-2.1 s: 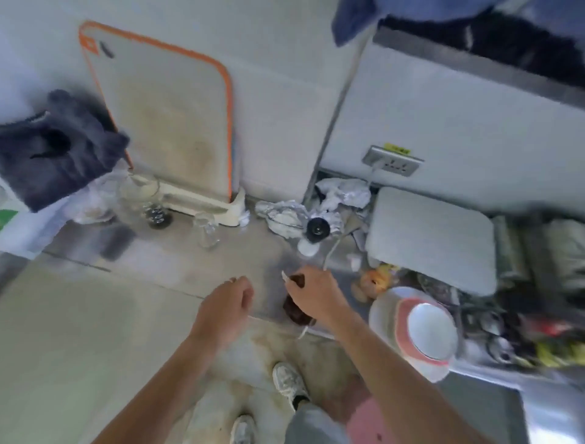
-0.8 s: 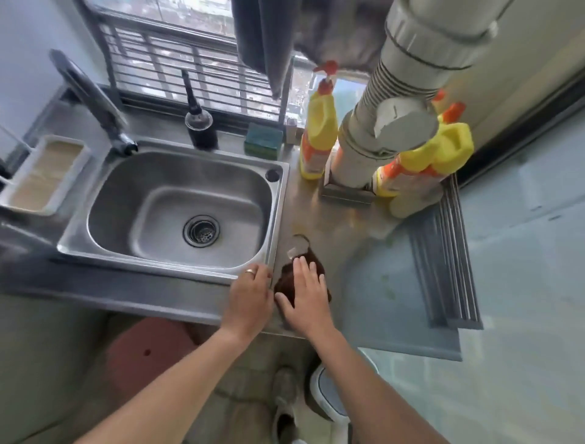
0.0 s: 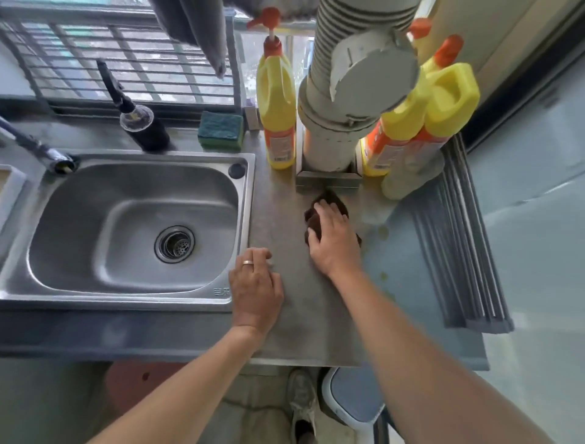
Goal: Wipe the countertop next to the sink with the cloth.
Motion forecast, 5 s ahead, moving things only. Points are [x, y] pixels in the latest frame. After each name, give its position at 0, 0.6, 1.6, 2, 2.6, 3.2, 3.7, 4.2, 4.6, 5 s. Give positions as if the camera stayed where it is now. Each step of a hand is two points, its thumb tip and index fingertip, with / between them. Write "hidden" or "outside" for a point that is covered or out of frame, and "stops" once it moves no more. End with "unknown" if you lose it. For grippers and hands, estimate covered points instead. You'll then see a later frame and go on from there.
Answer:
dark brown cloth: [329, 220] [287, 230] [362, 215] [314, 255] [311, 307] [445, 338] [285, 319] [453, 341] [337, 312] [265, 317]
left hand: [268, 274]/[269, 259] [262, 269]/[261, 256] [292, 255]/[294, 250] [281, 278]/[280, 269] [258, 313]/[256, 303] [290, 327]/[280, 314] [236, 323]/[231, 312] [289, 330]/[284, 316] [267, 333]/[269, 315] [185, 331]/[174, 300]
right hand: [310, 230]/[318, 205] [261, 243]/[268, 229] [334, 218]/[351, 195] [297, 275]/[289, 253] [282, 313]/[287, 287] [424, 337]/[426, 311] [261, 341]/[260, 308] [431, 341]/[434, 315] [310, 323]/[317, 292] [245, 344]/[247, 304]

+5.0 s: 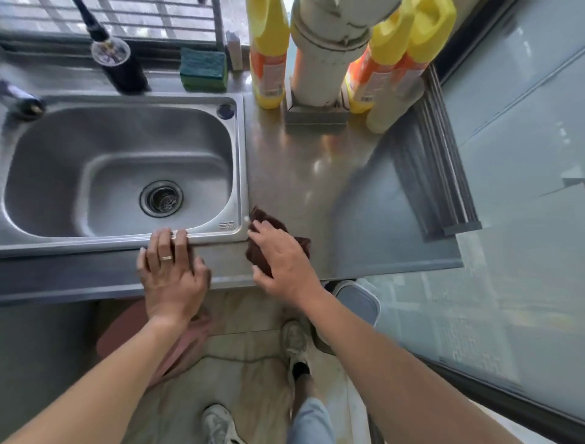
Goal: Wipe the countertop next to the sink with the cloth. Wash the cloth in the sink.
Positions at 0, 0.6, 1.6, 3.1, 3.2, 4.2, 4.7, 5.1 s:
dark brown cloth: [273, 242] [277, 212] [265, 136] [274, 177] [270, 186] [123, 203] [134, 167] [138, 173]
left hand: [197, 261]/[180, 236] [198, 264]/[181, 236] [253, 218]/[245, 207] [265, 239]/[257, 234] [263, 238]/[256, 230] [78, 213]/[86, 205] [39, 99]/[48, 117] unknown
right hand: [257, 267]/[254, 233] [254, 225]/[263, 196] [244, 144]/[253, 117] [257, 184]/[257, 159] [254, 198]/[251, 171] [104, 175]/[114, 197] [121, 140]/[124, 158] [128, 148]/[126, 162]

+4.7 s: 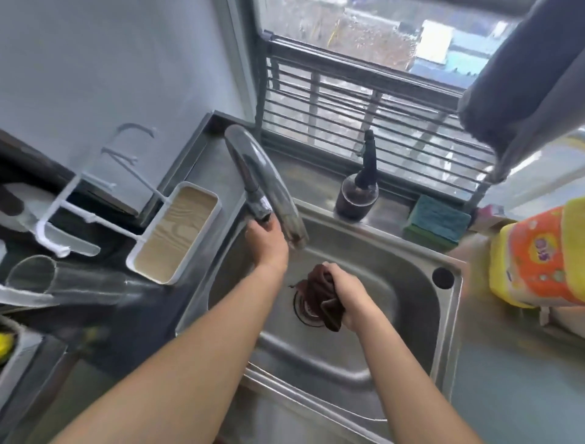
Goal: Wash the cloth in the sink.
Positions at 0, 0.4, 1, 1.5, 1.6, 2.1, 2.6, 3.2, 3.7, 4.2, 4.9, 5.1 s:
dark brown cloth: [322, 296] [320, 299] [301, 295] [307, 294] [305, 295] [317, 297] [307, 306] [304, 310] [311, 303] [307, 306] [305, 307] [309, 301]
right hand: [322, 264]/[313, 277] [321, 269]/[312, 279] [312, 274]/[297, 276] [315, 276]/[313, 288] [327, 282]/[318, 290] [336, 277]/[330, 277] [328, 274]/[321, 285] [314, 279]/[309, 290] [313, 279]/[310, 290] [316, 283]/[305, 289] [313, 285]/[306, 288] [304, 279]/[307, 289]

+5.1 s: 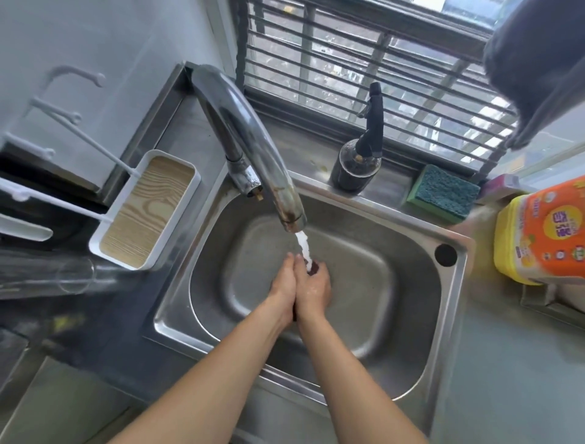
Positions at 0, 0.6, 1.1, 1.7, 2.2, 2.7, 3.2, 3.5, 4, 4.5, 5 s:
dark brown cloth: [303, 282] [308, 286] [306, 297] [301, 275] [285, 295] [307, 302] [304, 281] [301, 285] [296, 291] [294, 306] [302, 275]
left hand: [294, 257]/[314, 271] [289, 271]/[293, 274] [310, 262]/[311, 283] [280, 272]/[292, 265] [289, 256]/[293, 271] [307, 268]/[316, 281] [293, 265]/[290, 256] [285, 276]/[284, 268] [302, 258]/[306, 274] [293, 253]/[303, 275] [295, 264]/[287, 256]
right hand: [296, 259]/[300, 269] [319, 262]/[311, 260] [299, 263]/[296, 273] [325, 255]/[323, 257] [296, 275]/[286, 288] [314, 253]/[306, 270] [310, 272]/[296, 276] [311, 276]/[311, 275] [307, 258]/[307, 274] [302, 264]/[296, 281] [309, 267]/[314, 262]

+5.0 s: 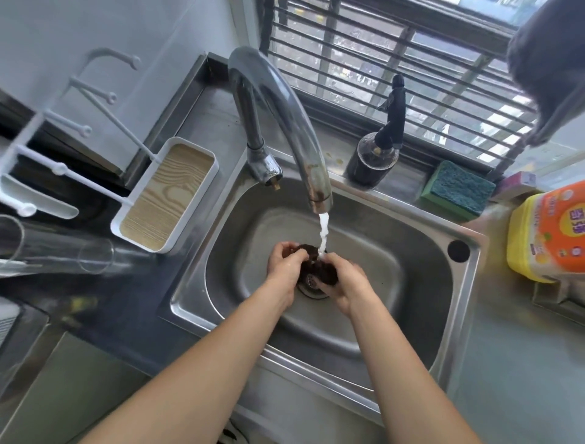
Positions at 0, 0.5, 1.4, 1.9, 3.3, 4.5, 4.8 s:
dark brown cloth: [314, 266] [321, 283] [322, 276] [317, 268] [324, 285] [311, 269] [309, 257]
left hand: [307, 255]/[300, 247] [330, 259]/[331, 274] [305, 244]/[314, 256] [293, 231]/[305, 257] [332, 255]/[335, 268] [307, 240]/[331, 254] [303, 233]/[299, 228]
right hand: [321, 259]/[325, 254] [341, 242]/[330, 254] [312, 260]/[312, 264] [312, 250]/[313, 269] [340, 245]/[327, 257] [321, 234]/[307, 241] [310, 250]/[300, 241]

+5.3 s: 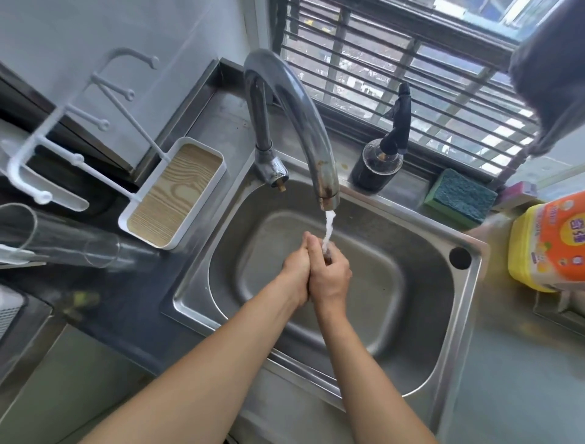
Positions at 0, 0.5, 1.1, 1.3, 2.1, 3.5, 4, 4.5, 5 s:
dark brown cloth: [320, 261] [324, 262] [328, 263] [333, 267] [299, 269] [314, 270] [312, 268] [315, 265] [321, 271]
left hand: [314, 239]/[328, 260] [330, 248]/[325, 254] [310, 243]/[317, 259] [318, 246]/[320, 266] [282, 237]/[295, 250] [307, 241]/[311, 253] [305, 260]/[318, 260] [305, 258]/[316, 261] [319, 239]/[330, 257]
right hand: [312, 237]/[307, 243] [345, 254]/[328, 259] [314, 242]/[308, 271] [331, 250]/[313, 269] [310, 251]/[301, 263] [307, 245]/[307, 258] [313, 259]/[306, 252] [320, 256]/[319, 240] [326, 240]/[325, 266]

